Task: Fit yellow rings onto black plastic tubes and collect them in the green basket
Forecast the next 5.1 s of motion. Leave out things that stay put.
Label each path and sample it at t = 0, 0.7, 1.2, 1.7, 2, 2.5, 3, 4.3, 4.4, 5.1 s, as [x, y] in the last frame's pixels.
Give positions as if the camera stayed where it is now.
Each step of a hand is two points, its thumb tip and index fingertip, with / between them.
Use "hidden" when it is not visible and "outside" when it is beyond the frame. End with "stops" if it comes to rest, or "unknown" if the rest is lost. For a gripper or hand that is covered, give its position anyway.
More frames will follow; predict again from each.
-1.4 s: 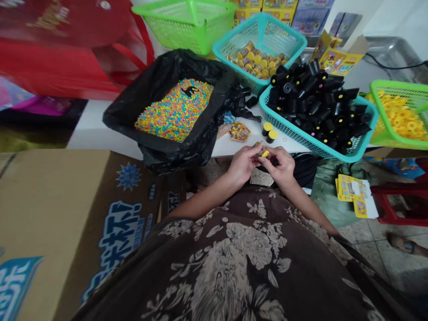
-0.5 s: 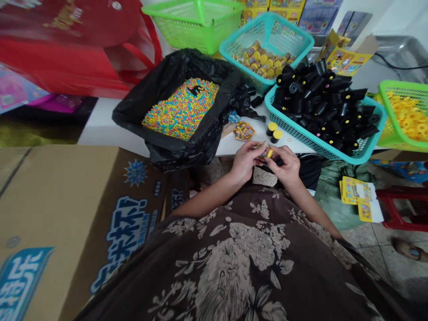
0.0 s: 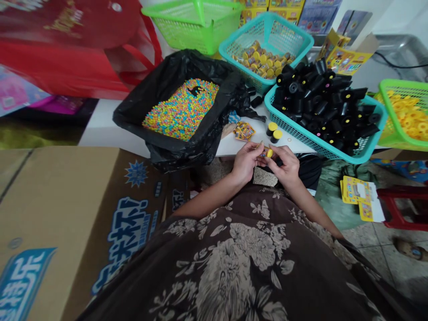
left hand: [270, 141]/[261, 148] [269, 143]/[263, 147] [267, 143]/[265, 147] [269, 142]/[266, 149] [271, 143]/[269, 149] [268, 144]/[268, 149] [267, 141]/[269, 148] [271, 144]/[269, 147] [271, 143]/[270, 146] [274, 145]/[270, 152]

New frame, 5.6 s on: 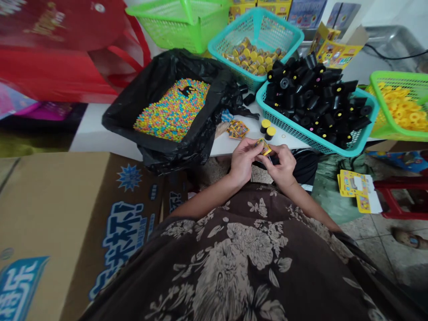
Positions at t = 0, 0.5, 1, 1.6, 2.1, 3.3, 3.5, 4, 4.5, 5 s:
yellow printed label sleeve: [263, 147] [262, 148] [258, 148] [259, 149] [262, 150] [261, 156] stops
left hand: [265, 141]/[257, 145] [264, 141]/[254, 142] [267, 143]/[256, 148] [265, 142]/[255, 147] [266, 140]/[257, 147] [267, 149]/[258, 149] [267, 151]/[264, 141] [270, 152]/[267, 148] [269, 148]/[261, 148] [269, 149]/[261, 147]

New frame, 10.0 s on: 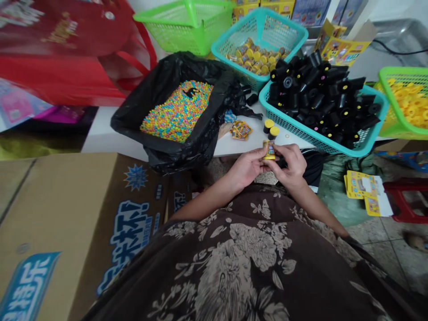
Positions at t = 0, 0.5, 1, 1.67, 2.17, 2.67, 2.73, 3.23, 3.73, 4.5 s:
black tube with yellow cap: [269, 152] [265, 150] [267, 149] [266, 148] [265, 146] [253, 122] [249, 105] hidden hidden hidden
yellow printed label sleeve: [269, 149] [264, 147] [266, 147] [265, 146] [263, 143] [253, 119] [249, 101] hidden hidden hidden
left hand: [269, 145]/[272, 149] [268, 141]/[265, 153] [269, 145]/[268, 151] [271, 142]/[266, 147] [269, 136]/[263, 143] [263, 114]/[252, 113] [259, 97]/[248, 97] [273, 41]/[269, 33] [278, 39]/[270, 40] [256, 127]/[248, 131]
right hand: [266, 160]/[273, 143] [267, 156]/[262, 148] [268, 157]/[266, 151] [271, 152]/[267, 151] [266, 149]/[261, 141] [270, 148]/[266, 142] [269, 149]/[266, 145] stops

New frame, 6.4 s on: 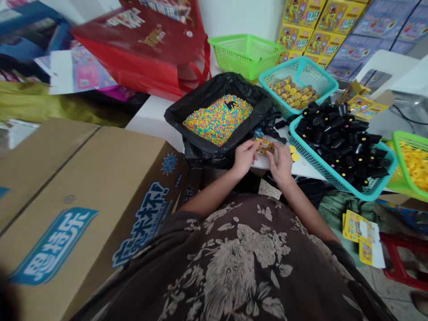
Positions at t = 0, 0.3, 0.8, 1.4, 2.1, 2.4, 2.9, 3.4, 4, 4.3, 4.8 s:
black tube with yellow cap: [294, 158] [294, 158] [295, 158] [285, 169] [291, 169] [290, 171] [289, 172] [288, 175] [288, 178] stops
yellow printed label sleeve: [263, 146] [272, 166] [275, 169] [275, 174] [277, 178] [280, 179] stops
left hand: [260, 140]/[258, 152] [273, 164]/[267, 172] [280, 170]/[270, 173] [280, 177]/[272, 175] [284, 178]/[280, 174] [288, 177]/[282, 175] [289, 171]/[282, 169] [291, 173]/[283, 174] [286, 178]/[280, 180] [287, 176]/[278, 178] [291, 181]/[275, 183]
right hand: [266, 153]/[269, 142] [272, 166]/[274, 167] [288, 157]/[295, 155] [285, 165]/[288, 164] [283, 167]/[287, 166] [283, 167]/[288, 169] [288, 168]/[284, 170] [325, 175]/[334, 159] [276, 180]/[283, 179] [278, 180]/[281, 180] [281, 180]/[280, 182]

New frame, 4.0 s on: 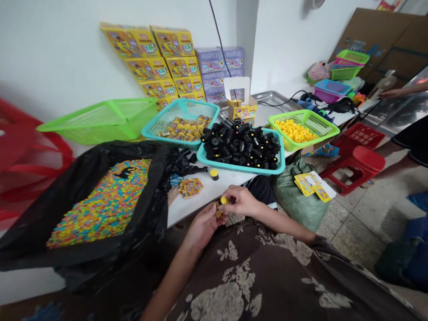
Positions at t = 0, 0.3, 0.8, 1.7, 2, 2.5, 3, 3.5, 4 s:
black tube with yellow cap: [223, 202] [222, 203] [225, 204] [224, 211] [223, 210] [225, 209] [226, 207] [228, 207] [223, 204]
yellow printed label sleeve: [220, 211] [218, 211] [220, 211] [220, 216] [220, 216] [221, 217] [224, 213] [224, 208] [221, 201]
left hand: [221, 205]/[221, 208] [221, 203]/[218, 207] [223, 206]/[218, 214] [221, 204]/[219, 214] [222, 204]/[220, 212] [224, 209]/[221, 210] [225, 207]/[221, 209] [222, 201]/[220, 204] [220, 197]/[221, 198]
right hand: [217, 212]/[223, 205] [214, 214]/[222, 207] [218, 210]/[224, 209] [223, 219]/[223, 211] [221, 219]/[218, 206] [222, 217]/[217, 204] [226, 209]/[220, 202] [223, 216]/[220, 204] [226, 212]/[220, 199]

